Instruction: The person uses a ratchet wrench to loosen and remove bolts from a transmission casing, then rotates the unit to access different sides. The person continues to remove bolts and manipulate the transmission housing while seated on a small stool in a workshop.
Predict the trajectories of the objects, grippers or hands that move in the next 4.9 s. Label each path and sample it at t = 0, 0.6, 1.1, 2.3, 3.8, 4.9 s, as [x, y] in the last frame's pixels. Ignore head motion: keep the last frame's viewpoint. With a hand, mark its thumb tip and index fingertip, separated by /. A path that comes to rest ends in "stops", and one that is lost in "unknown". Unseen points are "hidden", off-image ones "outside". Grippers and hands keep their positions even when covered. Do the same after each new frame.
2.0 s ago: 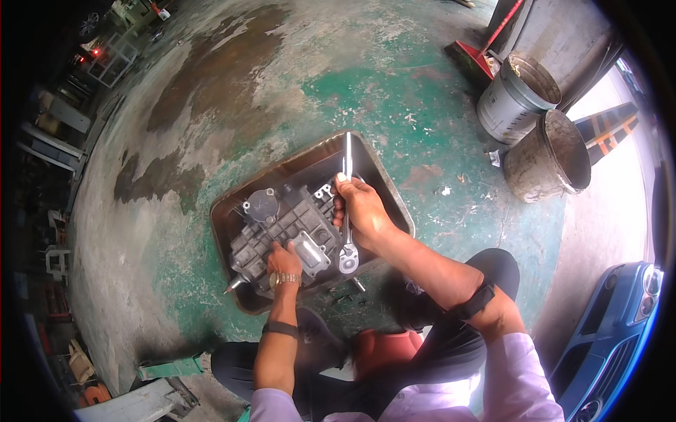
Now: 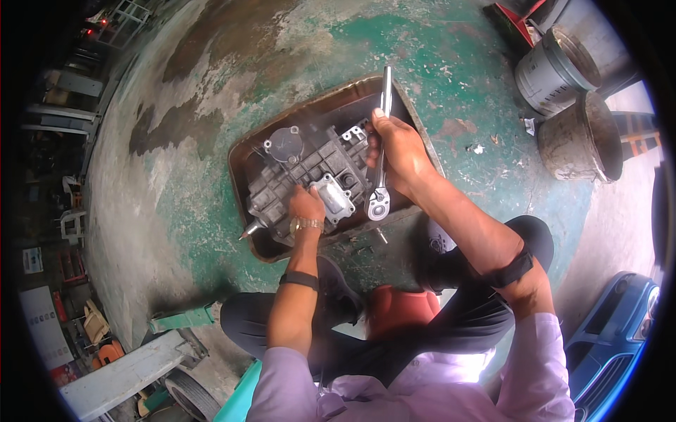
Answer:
chrome ratchet wrench: [381, 148] [382, 147] [382, 147] [391, 151] [389, 150] [406, 140]
left hand: [314, 187]/[305, 192] [313, 186]/[303, 189] [318, 190]/[307, 193] [319, 184]/[313, 183] [347, 233]/[341, 241] [352, 204]/[326, 210]
right hand: [374, 112]/[371, 128] [374, 112]/[370, 129] [373, 113]/[370, 129] [388, 108]/[381, 126] [382, 113]/[375, 130] [402, 101]/[396, 120]

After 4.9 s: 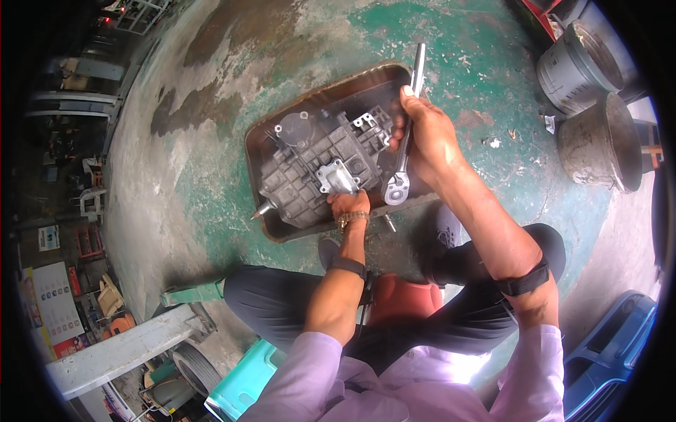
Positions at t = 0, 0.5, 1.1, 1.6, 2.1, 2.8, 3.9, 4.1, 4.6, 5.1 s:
chrome ratchet wrench: [408, 129] [410, 129] [408, 130] [409, 130] [414, 129] [408, 134] [420, 246] [420, 253] [407, 247] [406, 247]
rectangular silver cover plate: [339, 179] [335, 189] [341, 186] [343, 188] [414, 226] [411, 214] [398, 226] stops
left hand: [363, 190]/[336, 194] [356, 200]/[331, 208] [362, 200]/[333, 201] [363, 202]/[334, 201] [418, 249]/[397, 232] [414, 239]/[403, 227] [251, 172]/[249, 167] [240, 175]/[244, 177] [226, 175]/[233, 174] [271, 172]/[273, 174]
right hand: [403, 88]/[397, 108] [404, 89]/[399, 107] [403, 92]/[399, 110] [403, 92]/[398, 109] [410, 89]/[403, 105] [406, 99]/[395, 119] [437, 209]/[420, 224] [433, 220]/[418, 232] [413, 218]/[400, 230] [409, 219]/[398, 231]

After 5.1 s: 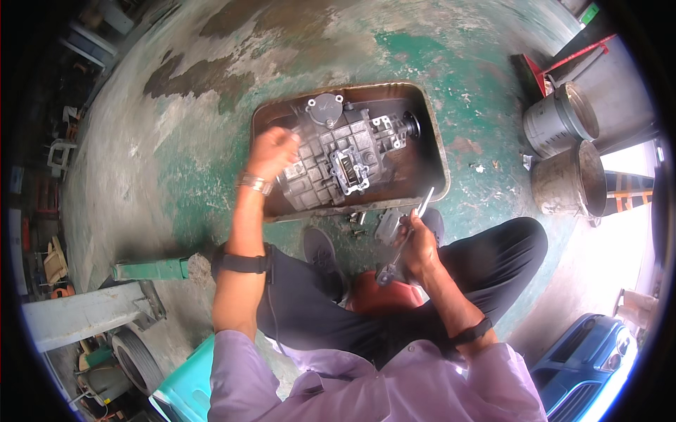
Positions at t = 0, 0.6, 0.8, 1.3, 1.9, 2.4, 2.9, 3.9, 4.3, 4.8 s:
chrome ratchet wrench: [408, 235] [406, 231] [405, 229] [402, 228] [396, 227] [392, 223] [391, 222] [398, 226] [398, 239] [404, 247]
left hand: [298, 138]/[296, 142] [350, 192]/[341, 165] [349, 190]/[341, 164] [343, 184]/[343, 163] [267, 179]/[268, 176] [265, 199]/[262, 186] [262, 195]/[260, 189] [263, 188]/[258, 178] [272, 147]/[258, 154] [286, 139]/[270, 152]
right hand: [415, 210]/[402, 220] [410, 211]/[400, 222] [407, 210]/[397, 222] [404, 210]/[395, 221] [402, 206]/[387, 219] [397, 206]/[386, 216] [395, 204]/[383, 214] [401, 210]/[390, 220] [398, 221]/[394, 229] [404, 229]/[400, 236]

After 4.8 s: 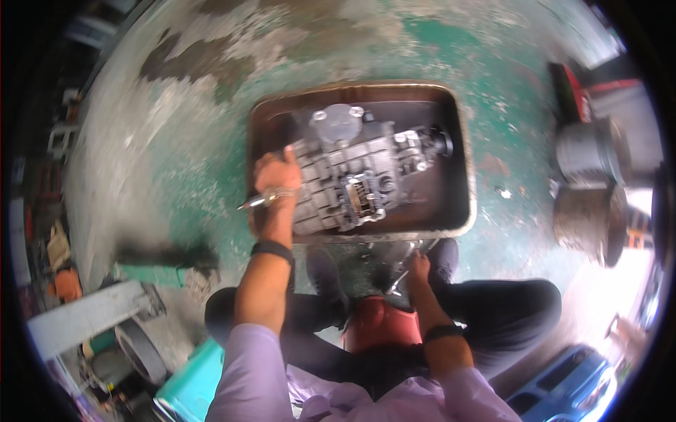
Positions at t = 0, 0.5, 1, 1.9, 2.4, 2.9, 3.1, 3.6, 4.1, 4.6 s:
grey ribbed transmission housing: [343, 177] [343, 177] [343, 177] [330, 180] [327, 180] [327, 173] [333, 171] [335, 172] [339, 171] [341, 173]
left hand: [288, 148]/[270, 161] [295, 147]/[278, 156] [295, 148]/[277, 157] [300, 146]/[281, 157] [305, 148]/[286, 158] [299, 148]/[281, 147] [297, 144]/[282, 144] [284, 145]/[281, 149] [279, 149]/[272, 149] [277, 152]/[272, 153]
right hand: [415, 247]/[410, 254] [419, 247]/[418, 251] [414, 222]/[422, 220] [316, 127]/[340, 95] [326, 131]/[339, 100] [335, 123]/[351, 90] [335, 120]/[355, 93] [334, 119]/[353, 91] [327, 119]/[345, 94] [324, 122]/[342, 95]

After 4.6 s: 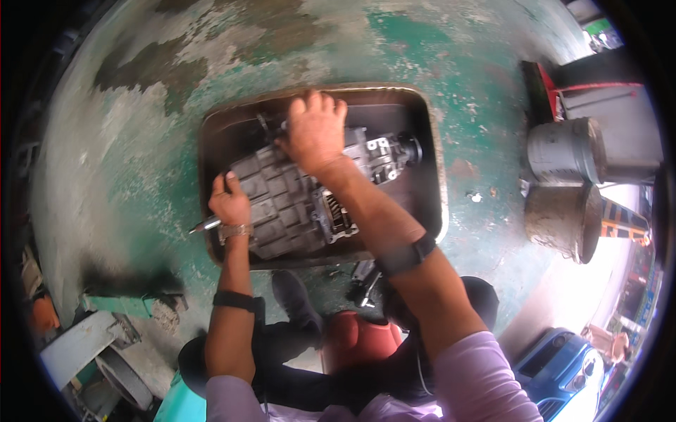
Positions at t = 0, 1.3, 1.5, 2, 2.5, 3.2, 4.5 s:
left hand: [231, 172]/[225, 172] [219, 221]/[217, 218] [219, 220]/[218, 216] [216, 220]/[216, 215] [223, 223]/[218, 217] [207, 228]/[202, 225] [202, 227]/[199, 221]

